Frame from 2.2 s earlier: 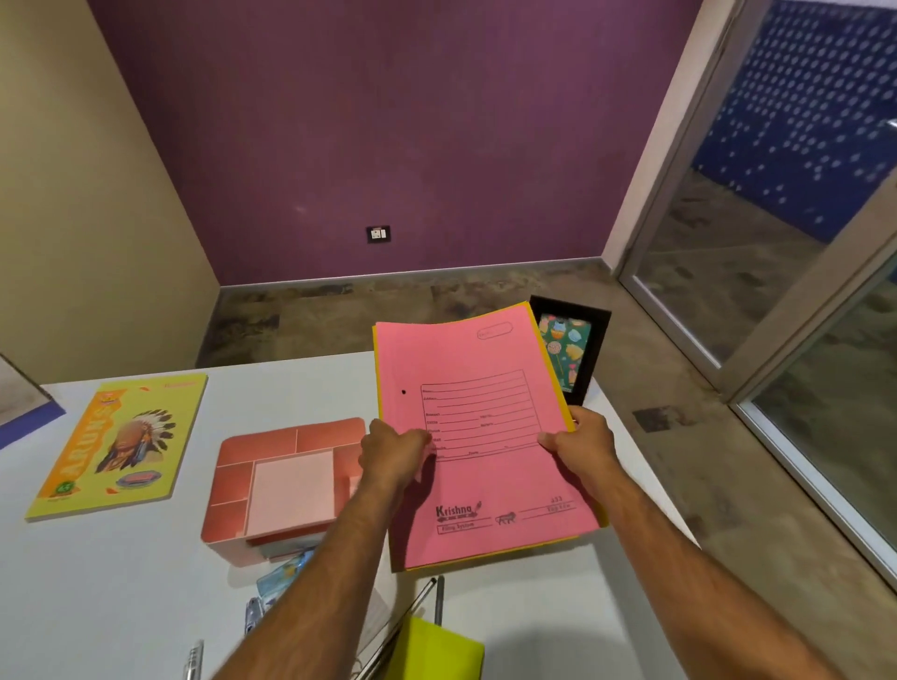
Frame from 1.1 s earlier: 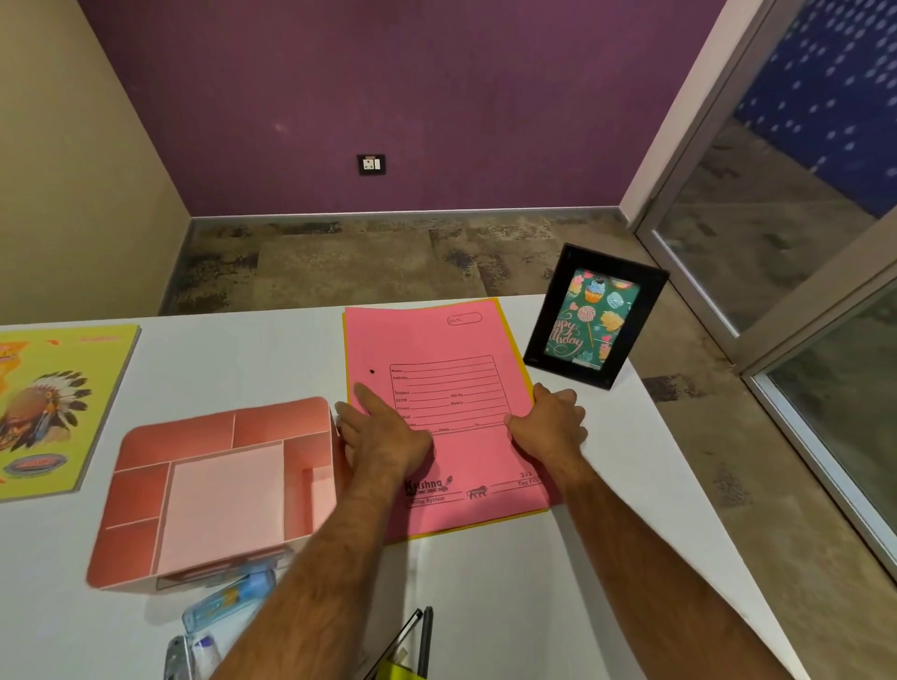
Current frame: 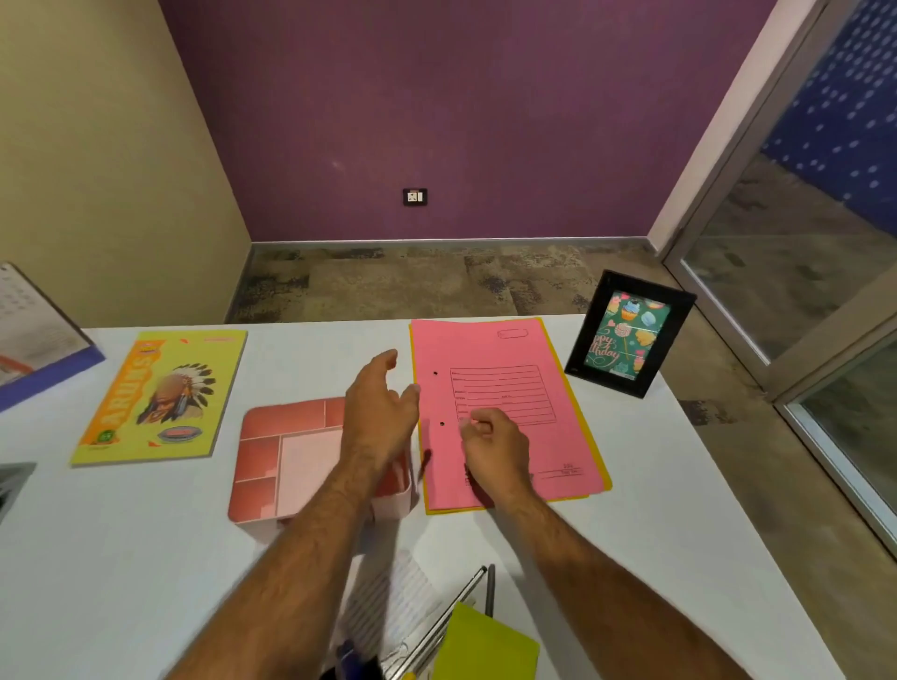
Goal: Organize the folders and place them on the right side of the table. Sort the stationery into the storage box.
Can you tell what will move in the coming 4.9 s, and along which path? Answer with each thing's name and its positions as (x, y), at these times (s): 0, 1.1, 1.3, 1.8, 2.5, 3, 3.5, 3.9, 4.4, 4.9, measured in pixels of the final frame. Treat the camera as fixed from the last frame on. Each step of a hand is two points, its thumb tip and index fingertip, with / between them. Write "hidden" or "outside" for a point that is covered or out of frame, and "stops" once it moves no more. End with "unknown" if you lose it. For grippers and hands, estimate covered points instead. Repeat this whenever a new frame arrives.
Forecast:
orange sticky note pad with printed backing: (390, 603) (390, 603) (393, 591) (408, 556) (407, 517) (337, 402) (352, 408) (363, 403) (364, 414) (357, 412)
yellow sticky note pad: (485, 651) (485, 651) (485, 651) (485, 651) (485, 651) (486, 651) (490, 572) (485, 485) (423, 422) (365, 402)
left hand: (414, 380)/(392, 347) (202, 479)/(201, 491) (197, 498)/(192, 533) (290, 569)/(277, 561) (338, 545)/(340, 535) (292, 406)/(297, 387) (340, 406)/(334, 393) (340, 408)/(343, 383) (340, 413)/(350, 388) (321, 400)/(332, 389)
right hand: (464, 422)/(469, 416) (384, 567)/(413, 539) (366, 622)/(423, 556) (387, 593)/(413, 552) (376, 564)/(395, 515) outside/(490, 622) (484, 579)/(471, 559) (484, 489)/(470, 471) (428, 436)/(422, 418) (378, 428)/(391, 393)

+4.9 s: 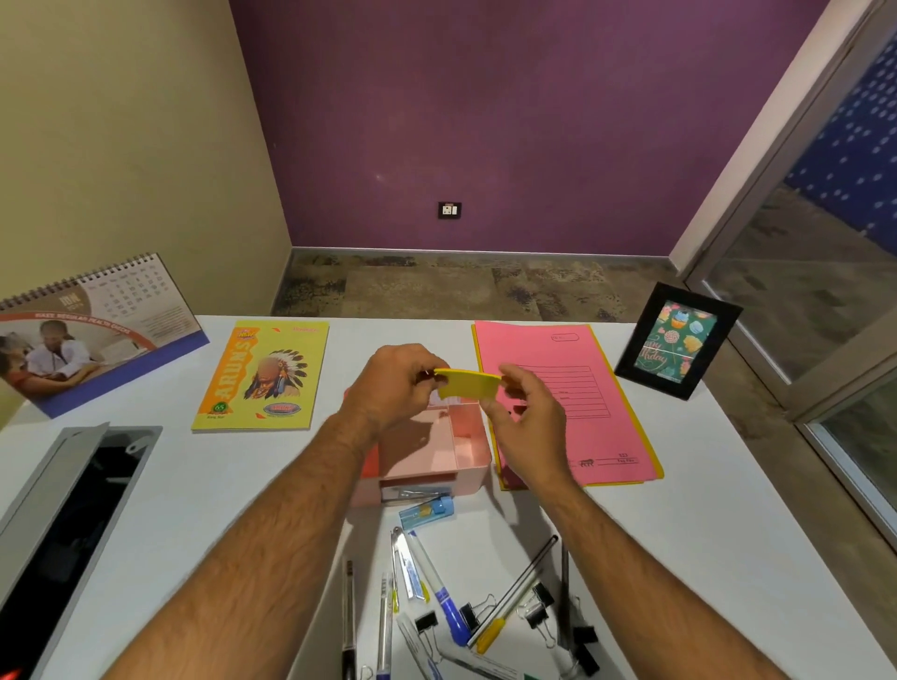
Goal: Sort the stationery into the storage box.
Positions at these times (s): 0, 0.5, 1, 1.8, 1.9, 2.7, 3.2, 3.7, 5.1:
yellow sticky note pad: (467, 384) (446, 390) (442, 399) (442, 389) stops
green sticky note pad: hidden hidden hidden (455, 452) (455, 444) (451, 393) (446, 395) stops
dark gray pen: (565, 592) (565, 592) (565, 592) (565, 592) (565, 592) (565, 592) (567, 589) (543, 507) (463, 449)
silver and black striped pencil: (513, 589) (513, 589) (513, 589) (513, 589) (513, 589) (513, 589) (513, 589) (513, 589) (519, 556)
left hand: (436, 379)/(444, 370) (419, 387)/(422, 383) (426, 399)/(417, 387) (445, 432)/(440, 432) (439, 430)/(441, 423) (428, 387)/(437, 379) (437, 412)/(433, 390) (524, 521)/(516, 483) (473, 430)/(468, 424)
right hand: (485, 404)/(497, 375) (403, 670)/(391, 666) outside (475, 475)/(480, 470) (477, 464)/(483, 457) (564, 496)/(568, 492) (557, 534)/(569, 537) (574, 486)/(578, 489) (571, 543)/(561, 537)

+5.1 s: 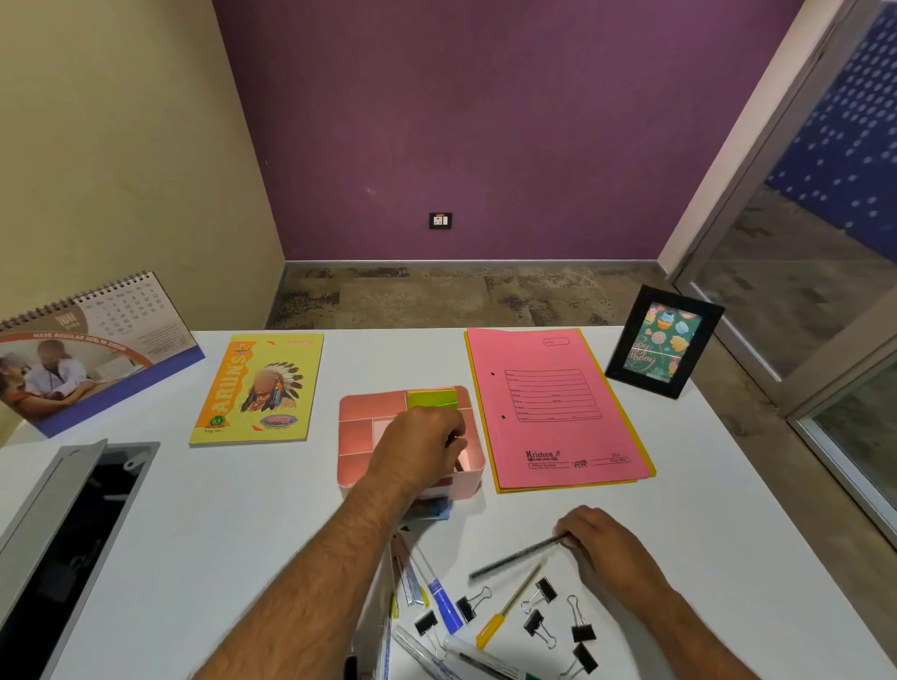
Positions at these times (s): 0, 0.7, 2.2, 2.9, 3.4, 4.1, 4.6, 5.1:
silver and black striped pencil: (516, 557) (496, 451) hidden hidden hidden hidden hidden hidden
pen with yellow cap: (509, 606) (509, 606) (505, 468) (467, 432) (461, 447) (459, 434) (457, 423) (457, 423)
short black pencil: (484, 665) (484, 665) (484, 665) (484, 665) (491, 669) (520, 476) (526, 452) (457, 426)
left hand: (466, 434)/(462, 429) (493, 432)/(488, 420) (478, 437)/(473, 425) (463, 407)/(458, 397) (462, 445)/(466, 426) (500, 425)/(499, 438) (501, 465)/(504, 449) (452, 420)/(453, 413)
right hand: (567, 543)/(557, 538) (521, 491)/(516, 481) (531, 495)/(524, 494) (512, 512)/(512, 489) outside (520, 505)/(515, 511) (509, 463)/(503, 465) (531, 595)/(532, 598)

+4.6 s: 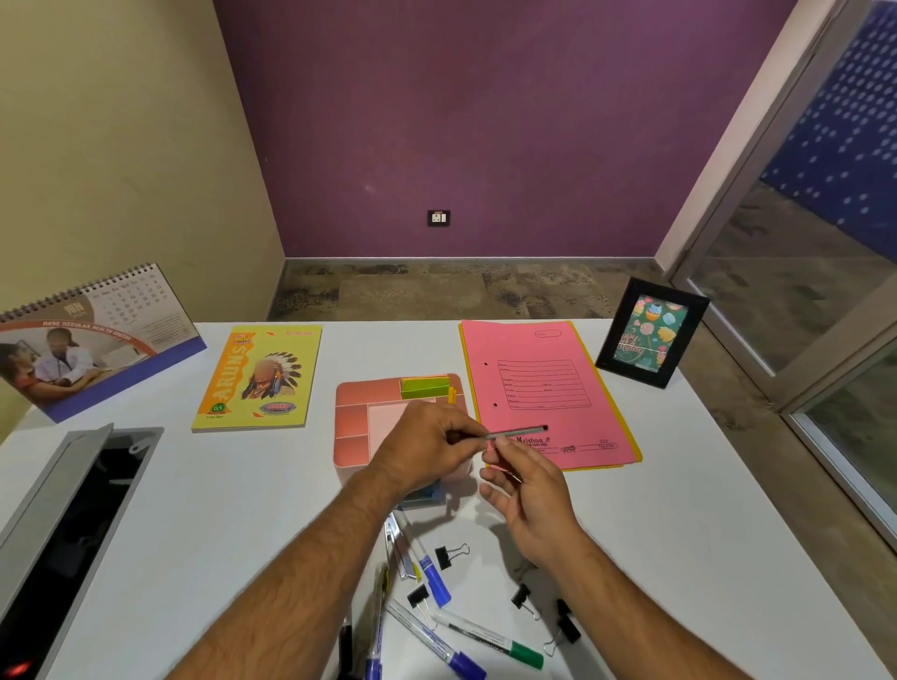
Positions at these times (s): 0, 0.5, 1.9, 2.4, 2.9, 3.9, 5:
short black pencil: (513, 433) (448, 410) hidden hidden hidden hidden hidden
marker with green cap: (489, 638) (489, 638) (428, 434) (337, 353) (353, 390) hidden hidden
marker with blue cap: (425, 561) (425, 561) (425, 561) (422, 540) (427, 537) (377, 363) hidden
marker with blue cap: (436, 641) (436, 641) (436, 641) (436, 641) (436, 641) (436, 641) (426, 459)
left hand: (487, 443)/(490, 428) (442, 403)/(444, 396) (453, 429)/(446, 412) (354, 354)/(343, 343) (356, 388)/(353, 375) (390, 374)/(382, 354) (380, 409)/(402, 376)
right hand: (496, 442)/(489, 444) (516, 567)/(517, 570) (435, 477)/(440, 457) (438, 566)/(447, 552) (445, 551)/(446, 537) (399, 522)/(418, 508) (417, 465)/(439, 436)

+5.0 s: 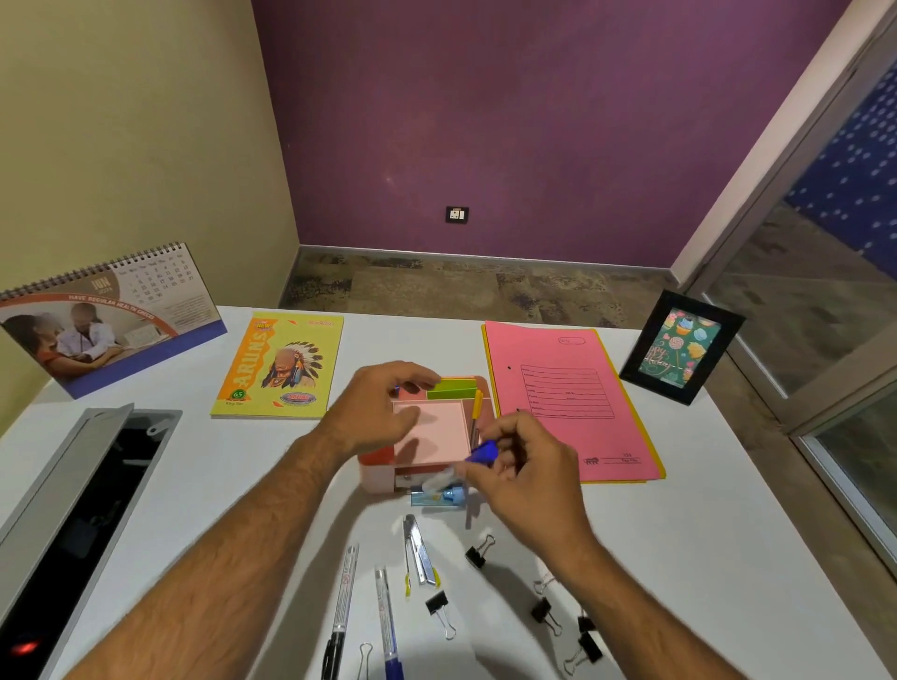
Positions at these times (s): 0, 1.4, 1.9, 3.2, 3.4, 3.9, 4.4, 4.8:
marker with blue cap: (464, 467) (379, 381) hidden hidden hidden hidden hidden hidden
marker with blue cap: (387, 625) (380, 621) (433, 507) (383, 377) (387, 390) hidden hidden hidden
marker with black cap: (341, 613) (341, 613) (341, 613) (342, 596) (359, 590) (377, 544) (440, 407) (386, 353)
left hand: (414, 410)/(437, 377) (385, 384)/(380, 377) (412, 424)/(446, 414) (386, 372)/(382, 368) (383, 381)/(379, 385) (408, 440)/(435, 441) (442, 432)/(450, 412) (394, 356)/(388, 334)
right hand: (456, 472)/(481, 445) outside/(437, 671) (450, 493)/(453, 490) (354, 675)/outside (358, 660)/(368, 654) (412, 556)/(401, 546) (477, 448)/(481, 437) (463, 527)/(449, 497)

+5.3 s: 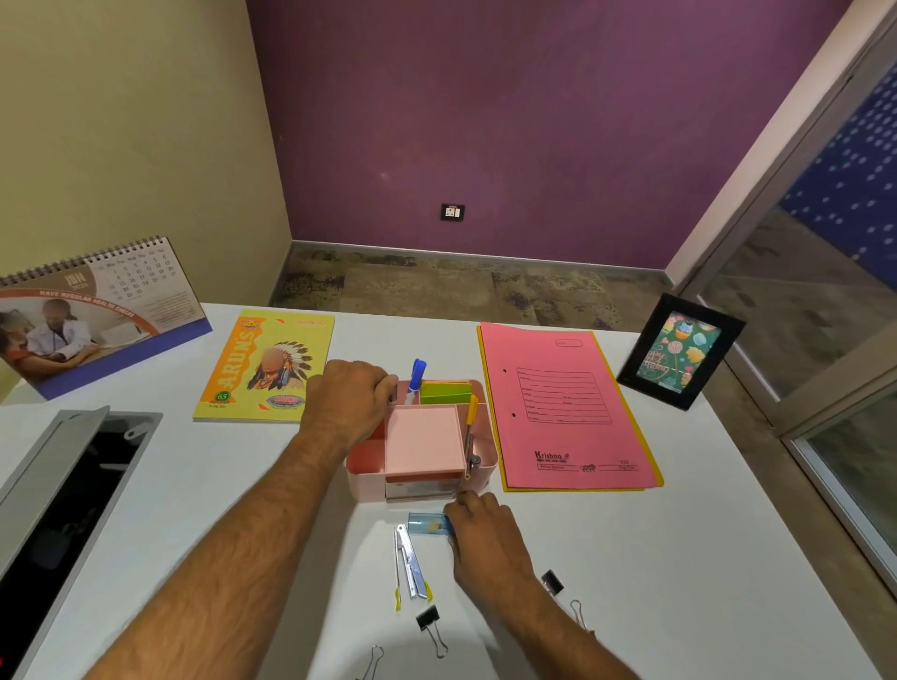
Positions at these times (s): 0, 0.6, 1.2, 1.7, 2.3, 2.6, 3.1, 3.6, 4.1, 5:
marker with black cap: (394, 397) (419, 394) stops
small blue glue bottle: (430, 523) (448, 480) (373, 413) (366, 443) (373, 467) stops
silver and yellow stapler: (409, 564) (409, 564) (409, 564) (400, 568) (399, 551) (407, 542) (428, 487) (355, 400) (369, 421) (369, 423)
left hand: (389, 375)/(386, 380) (432, 478)/(455, 442) (387, 430)/(383, 396) (373, 456)/(372, 425) (376, 454)/(369, 438) (384, 473)/(408, 446) (431, 521)/(455, 464) (369, 428)/(369, 385) (382, 441)/(377, 404) (369, 432)/(359, 403)
right hand: (458, 539)/(448, 511) (441, 482)/(460, 468) (401, 567)/(424, 538) (386, 606)/(420, 576) (389, 583)/(416, 561) (411, 554)/(427, 525) (408, 509)/(439, 465) (463, 558)/(473, 539) (470, 563)/(466, 559) (428, 525)/(431, 466)

